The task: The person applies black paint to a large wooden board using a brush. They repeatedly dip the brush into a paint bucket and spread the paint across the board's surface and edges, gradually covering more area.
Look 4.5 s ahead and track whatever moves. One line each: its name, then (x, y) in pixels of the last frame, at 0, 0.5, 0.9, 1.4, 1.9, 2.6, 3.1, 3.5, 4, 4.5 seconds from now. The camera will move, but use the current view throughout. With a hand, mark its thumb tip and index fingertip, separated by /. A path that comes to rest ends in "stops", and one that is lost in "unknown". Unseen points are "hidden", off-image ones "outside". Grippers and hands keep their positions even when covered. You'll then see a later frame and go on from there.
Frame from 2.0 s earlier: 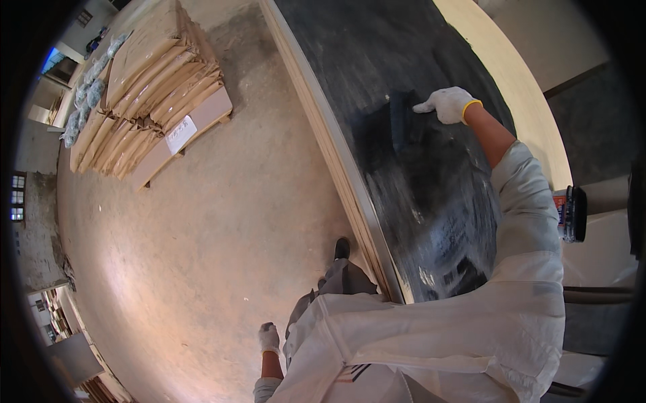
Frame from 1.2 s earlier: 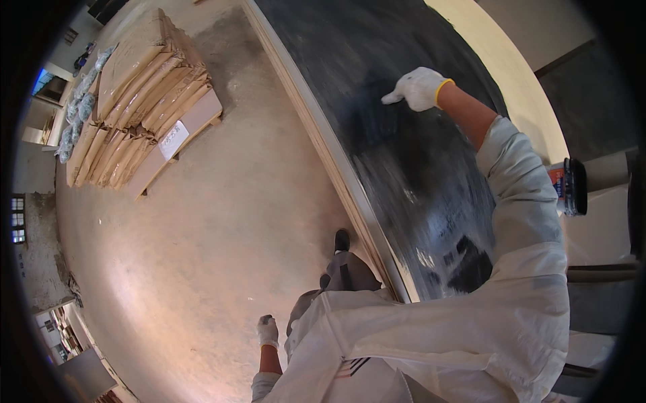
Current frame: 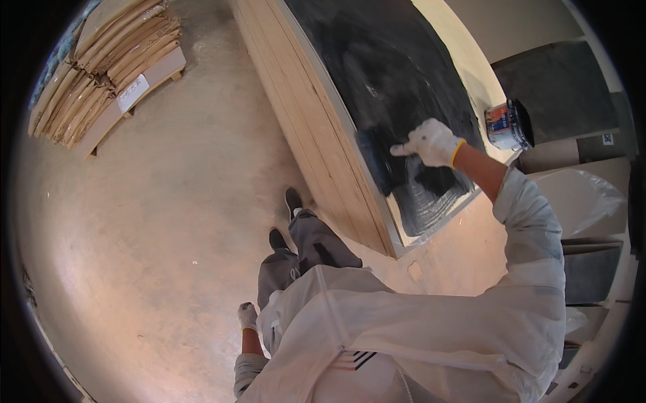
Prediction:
wide black paint scraper brush: (380, 159) (381, 151) (389, 150) (396, 200) (411, 197) (393, 135) (394, 111) (381, 92) (401, 152) (429, 82)
left hand: (250, 303)/(250, 301) (243, 298)/(242, 295) (298, 324)/(296, 321) (304, 329)/(302, 327) (305, 325)/(303, 322) (402, 305)/(398, 306) (404, 301)/(400, 301) (403, 305)/(399, 305) (395, 301)/(390, 301) (399, 308)/(394, 307)
right hand: (421, 147)/(396, 151) (422, 140)/(395, 142) (426, 141)/(401, 138) (430, 187)/(405, 188) (443, 191)/(422, 182) (403, 123)/(399, 117) (401, 98)/(398, 91) (394, 79)/(387, 77) (410, 136)/(405, 133) (441, 79)/(432, 68)

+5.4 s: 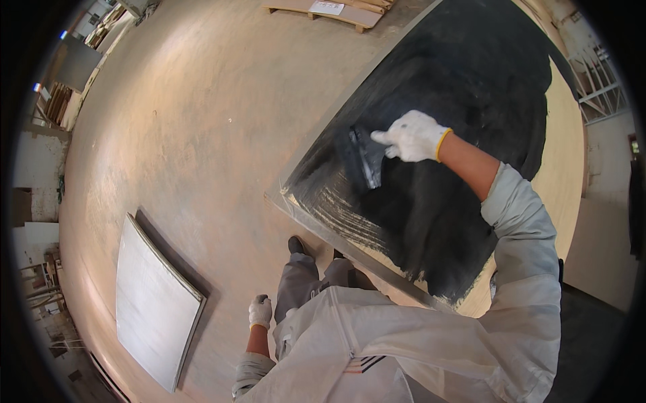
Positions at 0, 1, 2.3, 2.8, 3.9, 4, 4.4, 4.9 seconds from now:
wide black paint scraper brush: (363, 157) (330, 189) (361, 176) (357, 167) (370, 184) (386, 215) (377, 197) (408, 242)
left hand: (266, 298)/(266, 295) (298, 326)/(297, 323) (312, 339)/(311, 335) (313, 337)/(313, 334) (308, 337)/(307, 333) (310, 338)/(309, 334) (323, 339)/(323, 336) (315, 337)/(315, 333)
right hand: (391, 154)/(383, 139) (349, 174)/(335, 162) (382, 169)/(365, 153) (377, 154)/(359, 138) (395, 177)/(381, 159) (414, 209)/(397, 190) (400, 187)/(384, 174) (439, 236)/(422, 222)

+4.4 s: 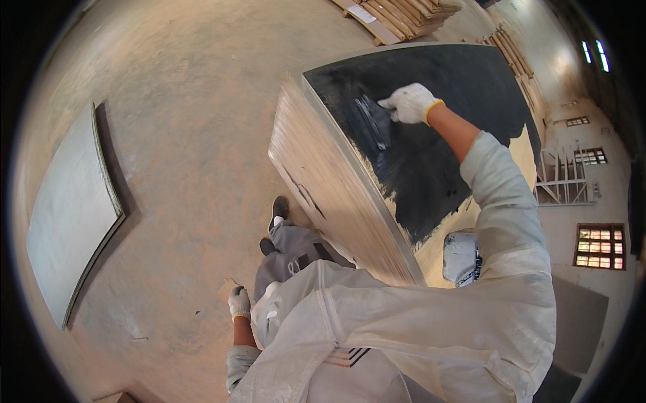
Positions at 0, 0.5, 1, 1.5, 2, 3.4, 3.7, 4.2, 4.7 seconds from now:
wide black paint scraper brush: (370, 121) (386, 166) (379, 168) (394, 193) (372, 150) (417, 228) (408, 202) (411, 211) (403, 102)
left hand: (244, 288)/(243, 286) (235, 284)/(235, 280) (236, 292)/(236, 288) (270, 308)/(268, 305) (269, 314)/(267, 311) (269, 304)/(268, 301) (264, 303)/(263, 300) (267, 300)/(265, 297) (220, 254)/(221, 251)
right hand: (394, 115)/(382, 106) (415, 165)/(403, 151) (407, 158)/(397, 149) (421, 188)/(415, 179) (392, 138)/(390, 132) (441, 223)/(427, 209) (431, 204)/(420, 188) (436, 202)/(417, 189) (416, 139)/(415, 137)

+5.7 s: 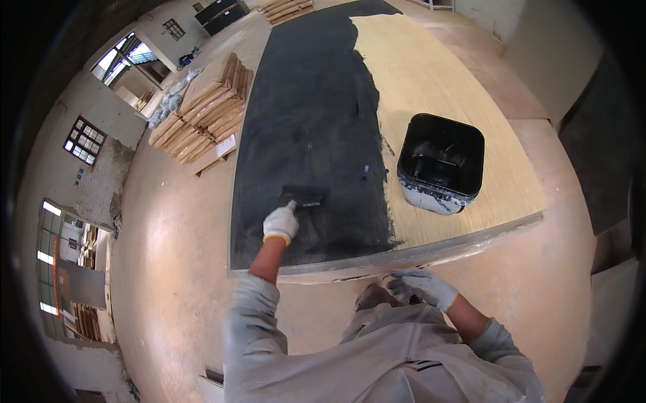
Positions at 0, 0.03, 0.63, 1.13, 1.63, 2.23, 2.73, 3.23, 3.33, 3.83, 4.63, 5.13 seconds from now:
wide black paint scraper brush: (302, 196) (300, 189) (304, 160) (305, 146) (302, 132) (359, 117) (358, 142) (371, 222) (375, 228) (469, 261) (588, 236) (565, 135)
square bucket of black paint: (440, 164) (440, 164) (440, 164) (440, 164) (440, 164) (440, 164) (440, 164) (440, 164) (440, 164) (440, 164) (450, 162) (476, 117)
left hand: (295, 217)/(296, 204) (291, 205)/(293, 195) (287, 162)/(297, 157) (287, 143)/(296, 140) (285, 134)/(294, 129) (338, 110)/(349, 107) (335, 133)/(349, 130) (347, 235)/(358, 221) (354, 251)/(356, 230) (429, 288)/(418, 267) (406, 191)/(407, 185) (451, 139)/(437, 138)
right hand: (404, 275)/(391, 272) (418, 275)/(405, 271) (458, 331)/(455, 326) (451, 321)/(451, 316) (445, 334)/(445, 329) (442, 327)/(445, 321) (434, 341)/(436, 335) (427, 307)/(425, 300) (413, 303)/(410, 294) (454, 289)/(446, 285) (579, 248)/(578, 244) (570, 155)/(565, 152)

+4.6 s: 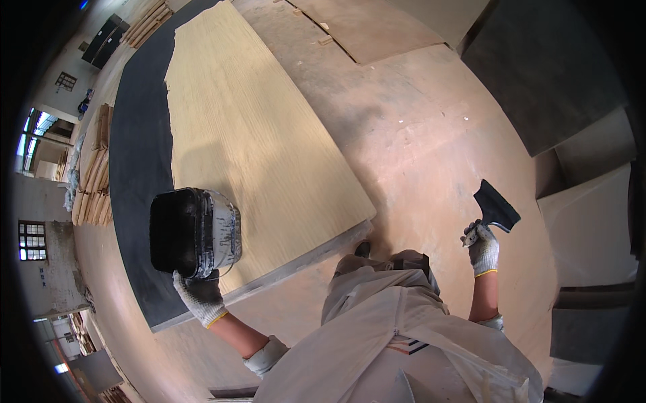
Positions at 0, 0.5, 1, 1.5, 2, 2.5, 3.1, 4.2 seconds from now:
wide black paint scraper brush: (495, 209) (439, 73) (251, 4) (203, 26) (189, 36) (188, 26) (164, 46) (208, 262)
square bucket of black paint: (195, 233) (199, 171) (215, 57) (207, 14) (189, 14) (188, 21) (190, 27) (190, 27)
left hand: (174, 273)/(184, 255) (178, 217)/(188, 202) (204, 94)/(207, 97) (198, 30)/(201, 40) (185, 26)/(191, 33) (185, 29)/(192, 39) (221, 92)/(218, 105) (323, 177)/(316, 190)
right hand: (479, 227)/(477, 220) (449, 99)/(443, 95) (292, 1)/outside (217, 17)/(217, 18) (197, 25)/(197, 27) (189, 13)/(186, 19) (168, 21)/(156, 30) (191, 232)/(191, 246)

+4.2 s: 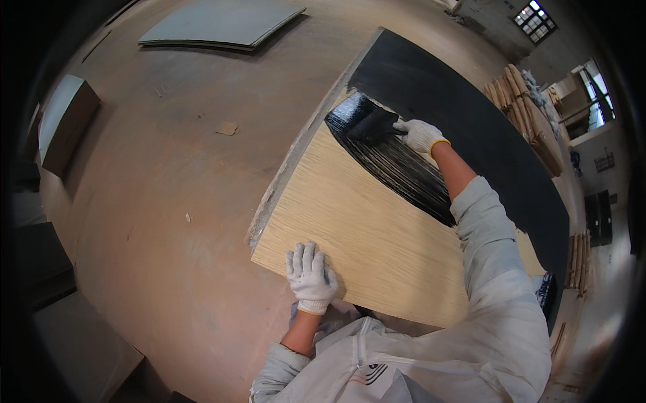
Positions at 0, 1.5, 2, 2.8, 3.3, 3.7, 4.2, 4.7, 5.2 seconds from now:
wide black paint scraper brush: (371, 123) (477, 201) (472, 237) (471, 201) (384, 120) (352, 115) (349, 104) (336, 132) (339, 128)
left hand: (324, 269)/(322, 254) (322, 269)/(322, 256) (317, 269)/(316, 257) (308, 266)/(310, 253) (323, 267)/(321, 255) (327, 275)/(327, 257) (321, 274)/(323, 256) (321, 270)/(323, 254) (335, 277)/(337, 262)
right hand: (404, 136)/(396, 125) (479, 218)/(478, 218) (474, 258)/(476, 252) (474, 223)/(476, 215) (382, 137)/(381, 138) (366, 135)/(368, 127) (384, 112)/(369, 102) (373, 140)/(356, 128) (373, 133)/(357, 124)

